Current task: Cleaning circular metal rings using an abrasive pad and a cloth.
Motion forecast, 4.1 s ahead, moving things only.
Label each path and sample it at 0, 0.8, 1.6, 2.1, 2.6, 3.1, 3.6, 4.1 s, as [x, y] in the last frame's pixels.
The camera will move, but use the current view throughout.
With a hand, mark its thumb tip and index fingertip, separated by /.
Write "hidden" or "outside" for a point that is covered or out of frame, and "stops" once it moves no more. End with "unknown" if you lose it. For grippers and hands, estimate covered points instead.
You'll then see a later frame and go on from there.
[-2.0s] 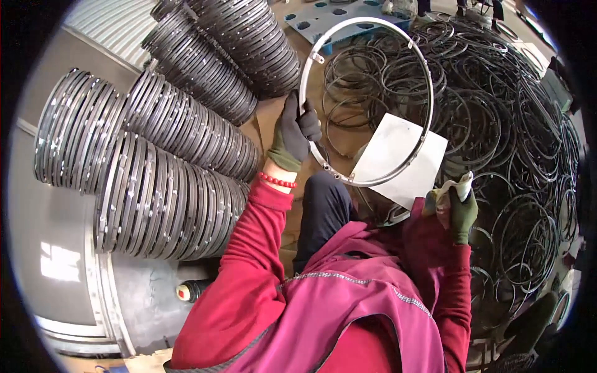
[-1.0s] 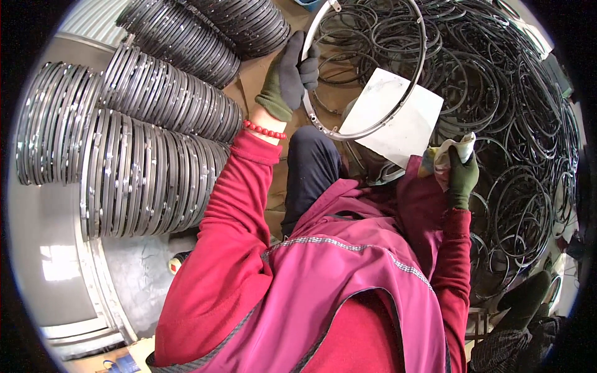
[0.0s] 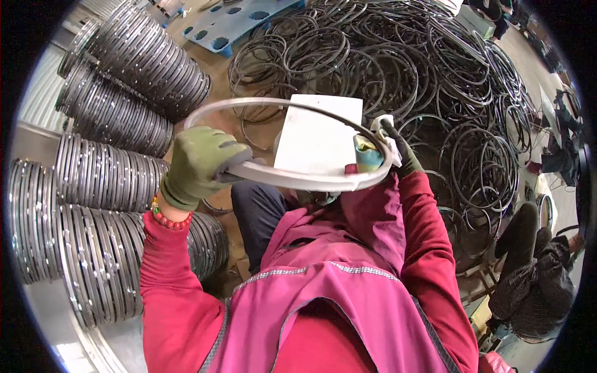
silver metal ring with tabs: [287, 143] [304, 104] [296, 118] [297, 122] [297, 119] [302, 125] [309, 98] [311, 125]
multicolored cleaning cloth: [376, 145] [381, 143] [379, 143] [382, 143] [379, 143] [382, 144] [400, 155] [455, 92]
left hand: [250, 171]/[243, 156] [238, 131]/[218, 119] [224, 127]/[211, 114] [243, 129]/[221, 112] [236, 120]/[231, 99] [249, 143]/[246, 122] [227, 92]/[223, 76] [269, 109]/[268, 91]
right hand: [386, 121]/[372, 125] [384, 137]/[382, 131] [388, 129]/[380, 128] [388, 132]/[378, 129] [390, 130]/[381, 130] [395, 135]/[391, 126] [421, 141]/[416, 122] [485, 82]/[471, 70]

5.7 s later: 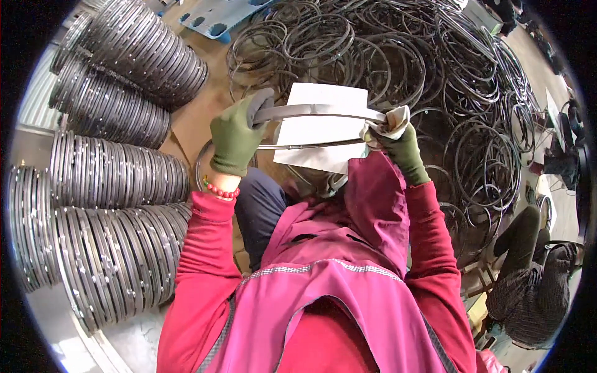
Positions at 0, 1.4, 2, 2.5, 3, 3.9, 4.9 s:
silver metal ring with tabs: [312, 127] [286, 124] [277, 103] [270, 99] [271, 96] [315, 94] [326, 123]
multicolored cleaning cloth: [387, 125] [408, 120] [438, 228] [432, 224] [429, 201] [429, 201] hidden
steel wool scouring pad: hidden hidden [370, 211] [370, 211] hidden hidden [434, 119]
left hand: [269, 114]/[269, 93] [218, 118]/[214, 102] [214, 81]/[215, 69] [211, 72]/[211, 58] [205, 73]/[206, 55] [261, 83]/[260, 61] [298, 114]/[289, 92]
right hand: [371, 130]/[380, 119] [420, 117]/[417, 108] [403, 232]/[405, 232] [397, 241]/[404, 246] [355, 213]/[358, 211] [364, 210]/[368, 203] [455, 135]/[444, 118]

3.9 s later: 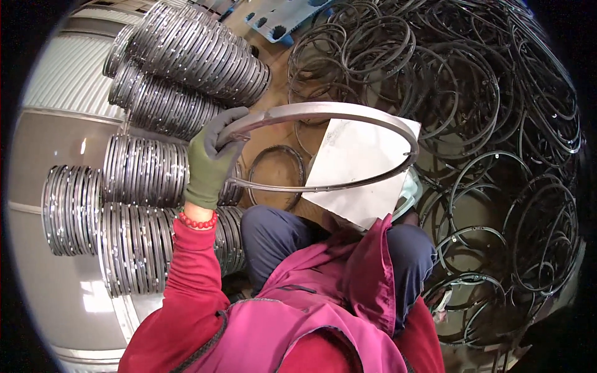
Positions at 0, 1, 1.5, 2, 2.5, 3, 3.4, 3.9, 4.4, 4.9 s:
silver metal ring with tabs: [315, 147] [297, 204] [277, 221] [256, 234] [270, 232] [275, 235] [283, 228] [276, 216] [292, 210] [304, 194]
steel wool scouring pad: hidden [465, 221] [336, 246] [209, 244] [228, 246] [240, 244] [293, 229] [243, 280] [251, 280] [326, 222]
left hand: [243, 139]/[241, 112] [266, 188]/[254, 162] [268, 210]/[262, 189] [272, 236]/[253, 186] [286, 234]/[270, 194] [290, 237]/[278, 206] [282, 212]/[278, 172] [284, 181]/[278, 144] [286, 169]/[278, 126] [290, 169]/[292, 141]
right hand: [402, 257]/[410, 249] [503, 236]/[496, 204] [426, 250]/[451, 213] [304, 249]/[298, 225] [296, 235]/[281, 191] [294, 219]/[307, 171] [352, 195]/[355, 145] [328, 250]/[292, 218] [320, 240]/[301, 193] [337, 205]/[328, 174]

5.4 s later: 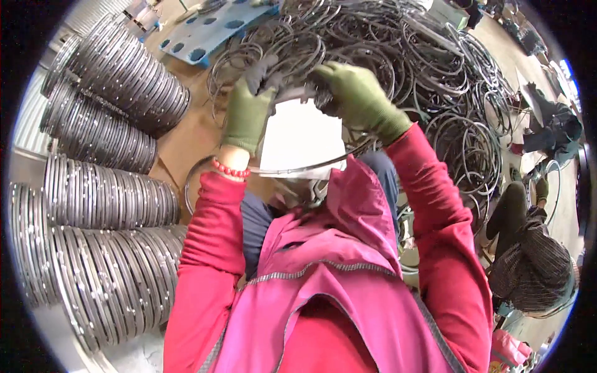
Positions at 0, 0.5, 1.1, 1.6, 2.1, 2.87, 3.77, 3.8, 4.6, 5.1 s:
silver metal ring with tabs: [303, 131] [292, 122] [297, 119] [302, 126] [298, 132] [304, 139] [295, 145] [294, 144] [300, 141] [299, 129]
steel wool scouring pad: [324, 93] [320, 92] [280, 90] [295, 106] [349, 118] [275, 122] [345, 135] [344, 133] [362, 127] [308, 100]
left hand: [278, 79]/[276, 66] [285, 87]/[283, 74] [264, 80]/[267, 78] [272, 88]/[272, 87] [259, 98]/[263, 100] [267, 110]/[272, 106] [240, 138]/[248, 127] [237, 136]/[246, 124] [239, 116]/[246, 116] [273, 91]/[273, 88]
right hand: [326, 103]/[316, 77] [320, 108]/[313, 74] [292, 90]/[287, 81] [301, 109]/[290, 86] [346, 122]/[347, 97] [289, 132]/[280, 111] [340, 145]/[340, 116] [340, 143]/[340, 113] [351, 143]/[364, 107] [312, 110]/[302, 74]

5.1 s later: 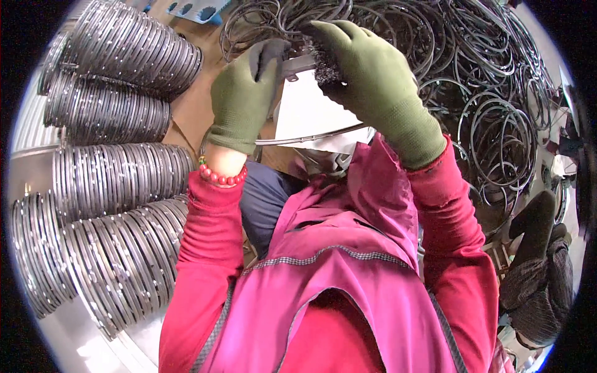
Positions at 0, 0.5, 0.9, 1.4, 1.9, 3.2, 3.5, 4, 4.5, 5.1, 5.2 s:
silver metal ring with tabs: [312, 103] [318, 108] [306, 102] [312, 105] [313, 105] [320, 113] [299, 111] [313, 97] [318, 112] [317, 116] [314, 116]
steel wool scouring pad: [326, 63] [322, 76] [358, 71] [390, 87] [388, 82] [312, 87] [357, 84] [405, 85] [276, 80] [411, 80] [399, 88]
left hand: [275, 53]/[276, 47] [267, 58]/[277, 56] [258, 57]/[266, 54] [234, 71]/[246, 66] [223, 72]/[240, 68] [232, 76]/[245, 72] [200, 95]/[212, 88] [205, 83]/[218, 76] [267, 61]/[275, 60] [228, 78]/[249, 77] [232, 79]/[250, 79]
right hand: [331, 77]/[315, 29] [331, 78]/[311, 44] [355, 69]/[352, 35] [382, 94]/[393, 65] [376, 91]/[385, 59] [317, 87]/[299, 59] [350, 94]/[355, 59] [389, 97]/[403, 58] [291, 91]/[280, 69] [399, 100]/[409, 52] [379, 111]/[394, 58]

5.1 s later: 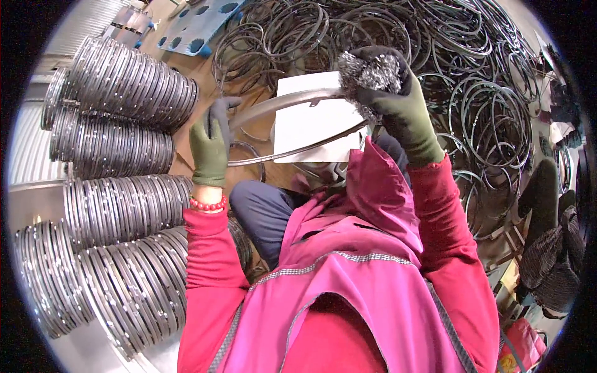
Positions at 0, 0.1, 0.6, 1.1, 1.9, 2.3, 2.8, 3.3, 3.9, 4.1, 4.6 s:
silver metal ring with tabs: [297, 126] [298, 128] [297, 132] [285, 128] [284, 130] [279, 131] [286, 130] [283, 133] [286, 133] [292, 133] [292, 133]
steel wool scouring pad: [370, 76] [359, 85] [305, 91] [441, 78] [322, 84] [337, 91] [352, 92] [309, 103] [369, 71] [296, 112] [294, 108]
left hand: [218, 105]/[236, 102] [221, 106]/[237, 104] [222, 116]/[238, 110] [210, 119]/[219, 110] [238, 100]/[240, 95] [249, 97]/[249, 96] [247, 94]/[255, 98] [247, 98]/[250, 99] [224, 106]/[235, 107] [230, 104]/[239, 106] [224, 105]/[232, 108]
right hand: [363, 97]/[365, 52] [346, 110]/[349, 61] [294, 118]/[300, 68] [443, 77]/[439, 60] [310, 99]/[317, 66] [333, 105]/[328, 73] [342, 107]/[343, 76] [308, 118]/[299, 78] [358, 84]/[367, 52] [298, 121]/[284, 86] [299, 121]/[286, 82]

